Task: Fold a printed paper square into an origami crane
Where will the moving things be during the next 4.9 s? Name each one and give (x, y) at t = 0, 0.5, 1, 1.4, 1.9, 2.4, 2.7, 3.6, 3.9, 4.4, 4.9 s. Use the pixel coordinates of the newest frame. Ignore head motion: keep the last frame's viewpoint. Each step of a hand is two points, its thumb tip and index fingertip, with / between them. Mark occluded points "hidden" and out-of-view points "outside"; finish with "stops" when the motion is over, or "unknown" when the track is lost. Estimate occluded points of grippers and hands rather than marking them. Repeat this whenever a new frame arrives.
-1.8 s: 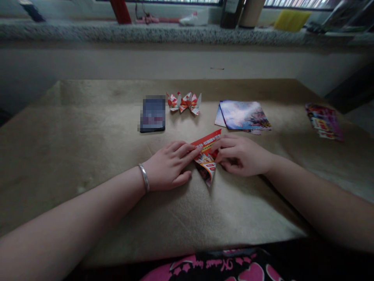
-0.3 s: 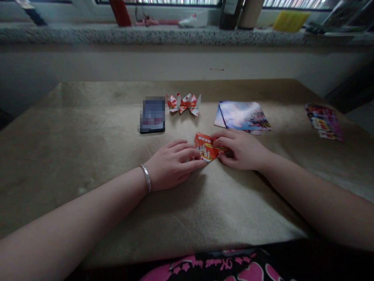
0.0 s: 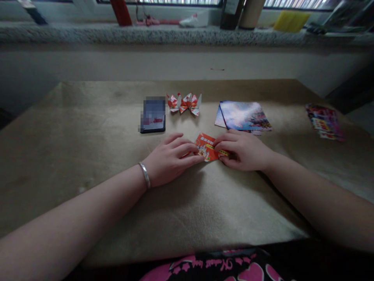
red and blue printed paper square: (209, 148) (208, 150) (206, 153) (209, 151) (204, 149) (202, 145) (202, 144) (203, 145) (203, 146) stops
left hand: (190, 160)/(203, 160) (192, 160)/(197, 157) (189, 162)/(198, 159) (191, 165)/(196, 164) (176, 142)/(185, 143) (190, 160)/(200, 158) (190, 166)/(203, 157) (186, 161)/(195, 161) (182, 160)/(192, 161) (175, 160)/(185, 164) (172, 159)/(180, 165)
right hand: (222, 158)/(215, 154) (219, 160)/(216, 156) (217, 165)/(212, 161) (217, 162)/(214, 155) (215, 157)/(210, 149) (213, 156)/(206, 158) (213, 157)/(205, 158) (217, 157)/(206, 157) (217, 157)/(207, 158) (219, 158)/(208, 157) (220, 158)/(209, 158)

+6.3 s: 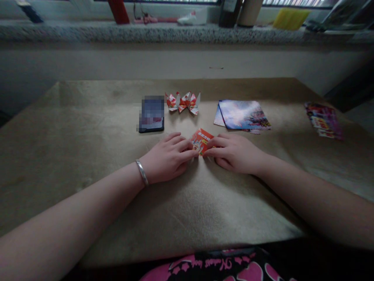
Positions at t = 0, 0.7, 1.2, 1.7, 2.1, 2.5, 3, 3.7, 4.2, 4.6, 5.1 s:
left hand: (188, 161)/(198, 156) (178, 157)/(186, 161) (173, 155)/(179, 164) (169, 155)/(175, 165) (169, 155)/(174, 166) (168, 154)/(169, 165) (184, 157)/(185, 144) (182, 153)/(186, 143) (178, 141)/(181, 135) (184, 145)/(185, 144) (183, 147)/(191, 134)
right hand: (215, 157)/(204, 157) (231, 150)/(223, 158) (240, 149)/(230, 158) (247, 149)/(238, 157) (251, 149)/(244, 157) (248, 148)/(245, 157) (225, 152)/(220, 142) (223, 148)/(215, 138) (224, 142)/(220, 144) (222, 147)/(222, 150) (220, 149)/(215, 142)

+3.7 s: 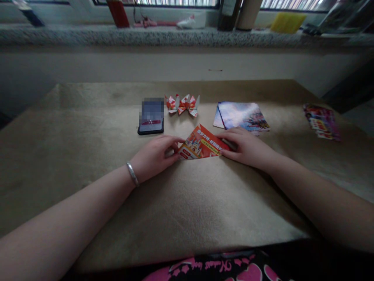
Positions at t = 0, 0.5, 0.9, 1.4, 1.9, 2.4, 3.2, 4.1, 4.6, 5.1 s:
red and blue printed paper square: (202, 144) (202, 139) (201, 144) (201, 139) (200, 138) (200, 143) (199, 154) (197, 150) (197, 150) (196, 145)
left hand: (180, 155)/(184, 145) (175, 143)/(179, 137) (181, 147)/(183, 146) (180, 149)/(189, 136) (178, 151)/(188, 132) (183, 156)/(186, 134) (184, 159)/(195, 152) (184, 159)/(188, 150) (185, 173)/(193, 154) (184, 174)/(192, 156)
right hand: (221, 150)/(213, 140) (222, 143)/(218, 145) (219, 149)/(220, 152) (217, 151)/(212, 143) (218, 150)/(215, 149) (217, 158)/(208, 156) (216, 164)/(206, 161) (220, 164)/(215, 160) (220, 162)/(215, 162) (220, 155)/(218, 155)

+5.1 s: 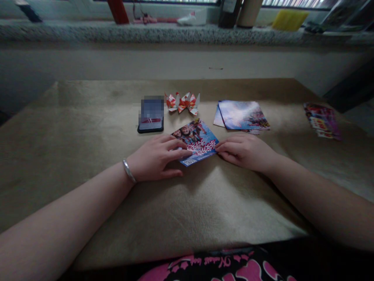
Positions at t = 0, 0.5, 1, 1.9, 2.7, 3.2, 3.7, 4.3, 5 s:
red and blue printed paper square: (195, 144) (195, 146) (204, 149) (201, 146) (197, 141) (197, 139) (197, 138) (193, 147) (190, 142)
left hand: (184, 172)/(191, 154) (183, 165)/(193, 158) (179, 157)/(181, 164) (172, 153)/(173, 155) (176, 147)/(180, 134) (174, 147)/(176, 138) (173, 146)/(176, 146) (182, 164)/(189, 158) (187, 174)/(183, 164)
right hand: (220, 154)/(218, 154) (218, 158)/(221, 158) (226, 147)/(215, 147) (225, 149)/(216, 149) (215, 145)/(211, 132) (221, 142)/(214, 133) (221, 145)/(218, 145) (215, 159)/(212, 157) (211, 158)/(210, 159)

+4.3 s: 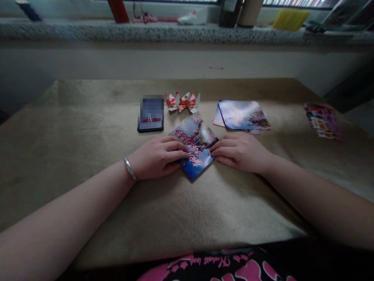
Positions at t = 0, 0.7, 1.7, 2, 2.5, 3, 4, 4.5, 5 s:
red and blue printed paper square: (193, 147) (190, 142) (191, 139) (189, 137) (188, 142) stops
left hand: (182, 163)/(190, 157) (187, 174)/(184, 163) (181, 152)/(180, 155) (180, 152)/(179, 156) (181, 151)/(178, 153) (177, 150)/(173, 152) (181, 161)/(179, 153) (179, 158)/(185, 149) (180, 158)/(183, 150)
right hand: (215, 159)/(212, 157) (212, 157)/(210, 158) (208, 160)/(208, 155) (209, 158)/(207, 158) (209, 157)/(208, 157) (207, 155)/(198, 153) stops

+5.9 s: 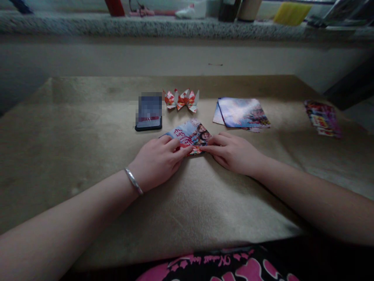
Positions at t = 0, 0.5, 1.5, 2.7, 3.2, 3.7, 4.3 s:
left hand: (183, 158)/(192, 149) (183, 157)/(191, 149) (186, 160)/(191, 148) (190, 166)/(194, 149) (192, 171)/(198, 150) (191, 170)/(200, 154) (190, 173)/(199, 153)
right hand: (212, 153)/(199, 149) (212, 152)/(199, 149) (211, 153)/(205, 151) (212, 153)/(208, 153) (211, 155)/(204, 155) stops

